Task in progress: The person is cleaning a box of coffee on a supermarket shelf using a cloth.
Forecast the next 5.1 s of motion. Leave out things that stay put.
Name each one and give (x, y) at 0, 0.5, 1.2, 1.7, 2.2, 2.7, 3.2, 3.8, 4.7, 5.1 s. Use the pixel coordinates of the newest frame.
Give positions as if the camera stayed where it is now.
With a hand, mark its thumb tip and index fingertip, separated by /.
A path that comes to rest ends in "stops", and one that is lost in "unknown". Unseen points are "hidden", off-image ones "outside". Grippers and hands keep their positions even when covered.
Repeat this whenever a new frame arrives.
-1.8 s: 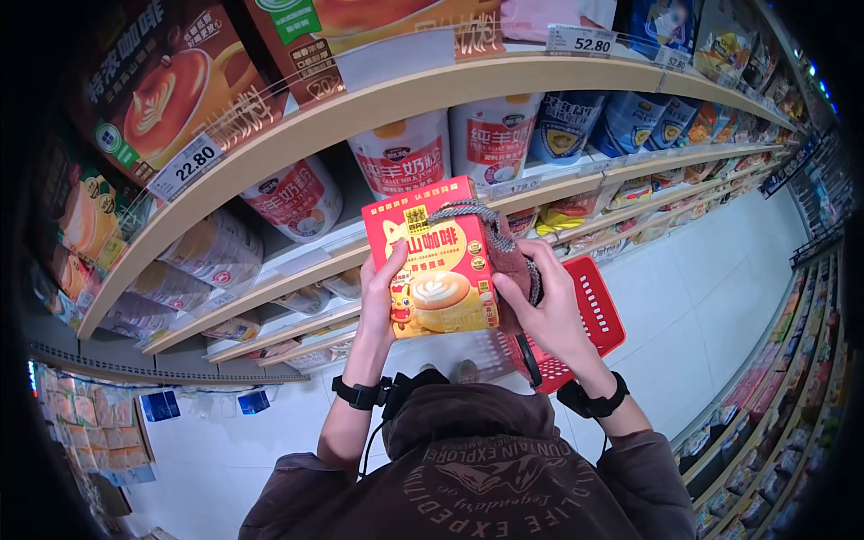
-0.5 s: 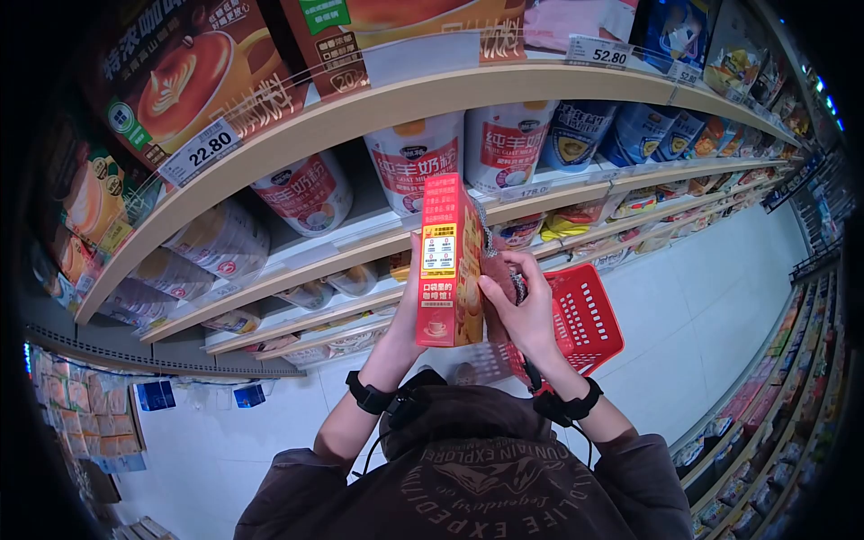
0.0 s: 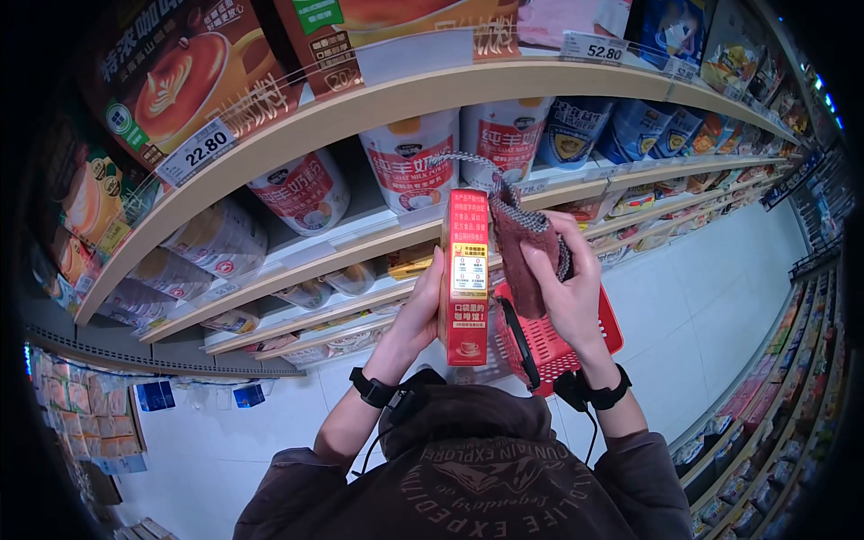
red and yellow coffee box: (466, 277) (452, 254) (448, 271) (453, 276) (473, 297) (438, 250) (395, 265) (394, 261) (430, 239) (436, 251)
brown cloth with checkered trim: (524, 246) (443, 338) (449, 365) (526, 277) (529, 253) (509, 192) (401, 220) (400, 206) (494, 243) (552, 240)
left hand: (433, 251)/(470, 254) (429, 249)/(460, 246) (416, 251)/(451, 252) (422, 253)/(429, 246) (430, 306)/(433, 280) (423, 289)/(410, 262) (419, 294)/(404, 268) (418, 292)/(400, 262) (411, 277)/(400, 254) (431, 278)/(407, 256)
right hand: (529, 248)/(533, 223) (487, 364)/(459, 349) (487, 393)/(464, 380) (514, 284)/(527, 252) (515, 266)/(512, 244) (517, 237)/(521, 204) (423, 278)/(408, 244) (428, 255)/(407, 220) (523, 270)/(517, 253) (572, 240)/(569, 227)

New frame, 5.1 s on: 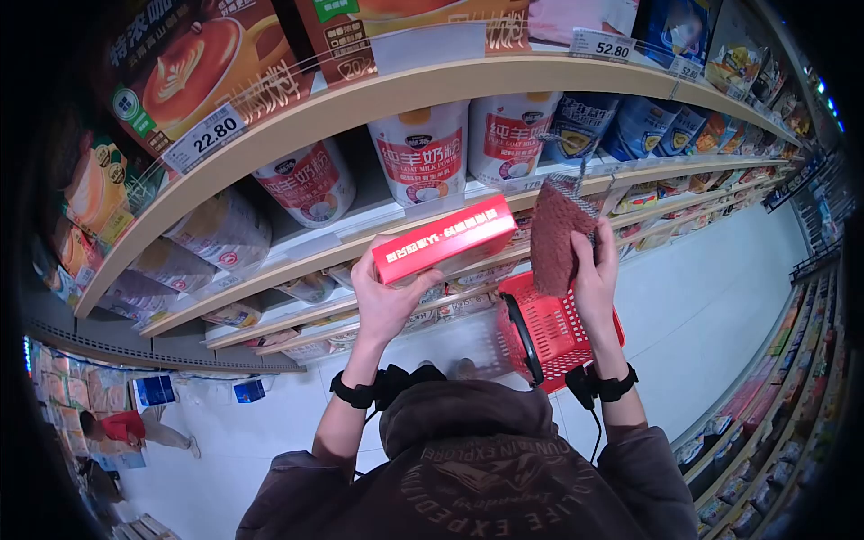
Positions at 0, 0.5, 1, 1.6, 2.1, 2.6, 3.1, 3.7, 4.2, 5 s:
red and yellow coffee box: (444, 242) (509, 242) (443, 270) (424, 228) (435, 240) (446, 274) hidden hidden (416, 254) (470, 276)
brown cloth with checkered trim: (559, 232) (435, 262) (492, 231) (495, 280) (524, 266) (501, 269) (439, 276) (424, 285) (468, 268) (537, 309)
left hand: (439, 269)/(415, 246) (452, 294)/(431, 261) (435, 294)/(415, 264) (367, 246)/(371, 222) (394, 258)/(378, 228) (440, 289)/(422, 254) (432, 283)/(403, 247) (419, 287)/(397, 251) (395, 280)/(366, 250) (447, 299)/(438, 284)
right hand: (579, 233)/(576, 220) (468, 305)/(452, 282) (516, 265)/(513, 236) (511, 254)/(503, 238) (484, 274)/(499, 238) (488, 303)/(489, 252) (474, 296)/(438, 262) (446, 310)/(417, 281) (507, 296)/(476, 260) (522, 241)/(497, 253)

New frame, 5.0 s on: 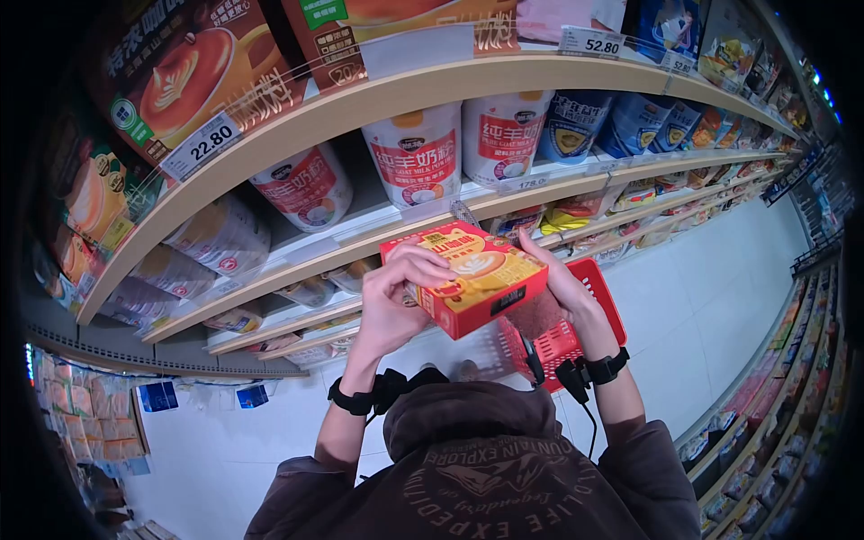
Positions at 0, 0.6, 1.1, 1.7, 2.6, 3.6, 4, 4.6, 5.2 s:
red and yellow coffee box: (466, 277) (503, 250) (503, 232) (462, 209) (505, 225) (461, 224) (472, 228) (470, 220) (475, 216)
brown cloth with checkered trim: (535, 308) (549, 320) (565, 272) (557, 263) (530, 299) (518, 269) (532, 261) (507, 314) (496, 324)
left hand: (443, 300)/(434, 285) (446, 266)/(443, 244) (460, 277)/(453, 246) (420, 263)/(416, 231) (513, 299)/(476, 255) (417, 244)/(456, 236) (425, 244)/(457, 238) (423, 242)/(422, 227) (424, 240)/(420, 226)
right hand: (517, 240)/(493, 253) (536, 262)/(528, 245) (560, 250)/(548, 221) (557, 229)/(550, 210) (536, 248)/(515, 235) (508, 278)/(511, 207) (512, 253)/(514, 200) (554, 220)/(510, 215) (541, 268)/(497, 253)

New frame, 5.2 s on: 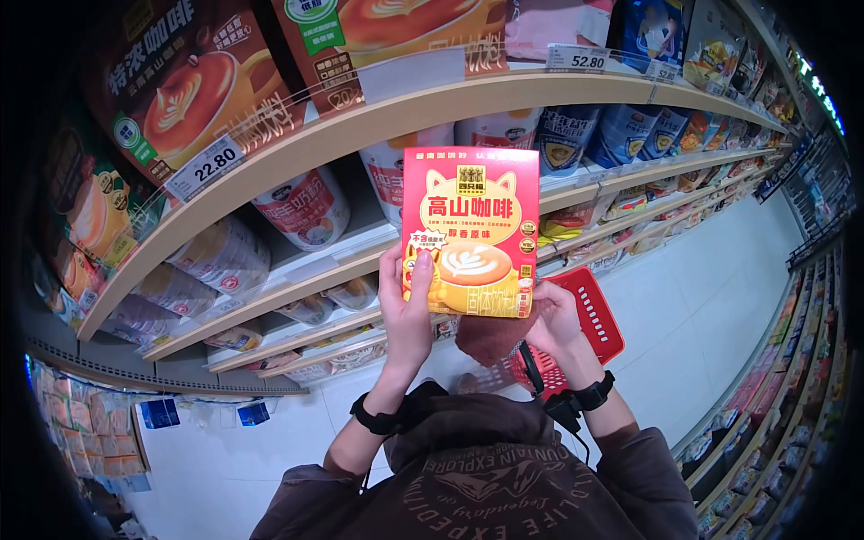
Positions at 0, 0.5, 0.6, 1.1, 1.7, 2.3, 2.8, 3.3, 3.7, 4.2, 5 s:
red and yellow coffee box: (470, 232) (473, 238) (461, 230) (468, 229) (527, 271) (505, 250) (506, 250) (498, 235) (486, 237) (472, 247) (469, 261)
brown cloth with checkered trim: (494, 335) (543, 271) (539, 254) (549, 239) (486, 256) (483, 295) (484, 295) (565, 242) (560, 233) (535, 234) (539, 214)
left hand: (422, 257)/(417, 243) (426, 261)/(421, 251) (414, 261)/(416, 247) (426, 259)/(410, 244) (520, 311)/(499, 245) (542, 335)/(483, 222) (539, 340)/(485, 225) (476, 289)/(439, 225) (451, 267)/(436, 233) (441, 269)/(443, 241) (433, 285)/(404, 247)
right hand: (536, 280)/(493, 267) (545, 228)/(521, 220) (557, 235)/(524, 217) (553, 245)/(525, 225) (544, 260)/(500, 253) (529, 251)/(491, 245) (529, 253)/(489, 247) (550, 243)/(537, 227) (538, 263)/(540, 222) (516, 283)/(529, 224) (525, 317)/(534, 243)

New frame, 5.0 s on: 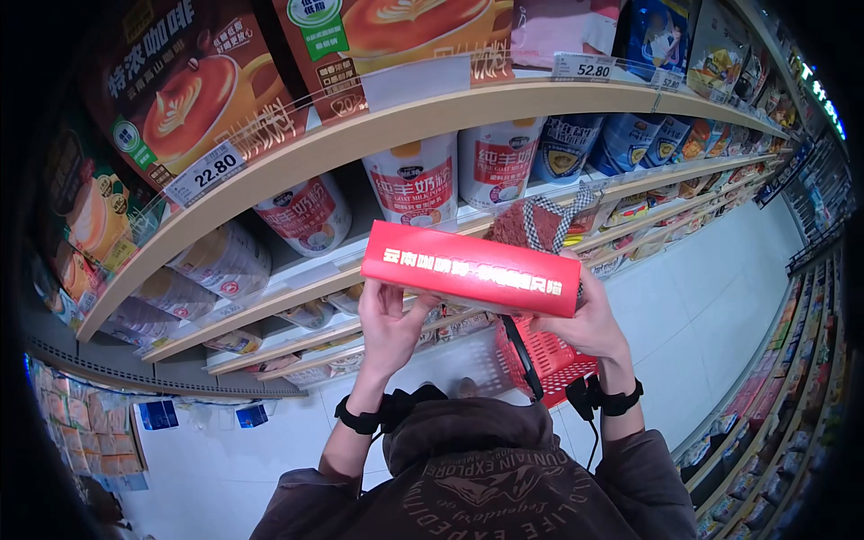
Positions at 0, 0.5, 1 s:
red and yellow coffee box: (471, 271) (495, 253) (514, 276)
brown cloth with checkered trim: (543, 225) (584, 265) hidden
left hand: (435, 294)/(407, 256) (458, 302)/(421, 245) (459, 267)/(460, 240)
right hand: (527, 328)/(536, 254) (551, 299)/(549, 242) (562, 241)/(531, 241)

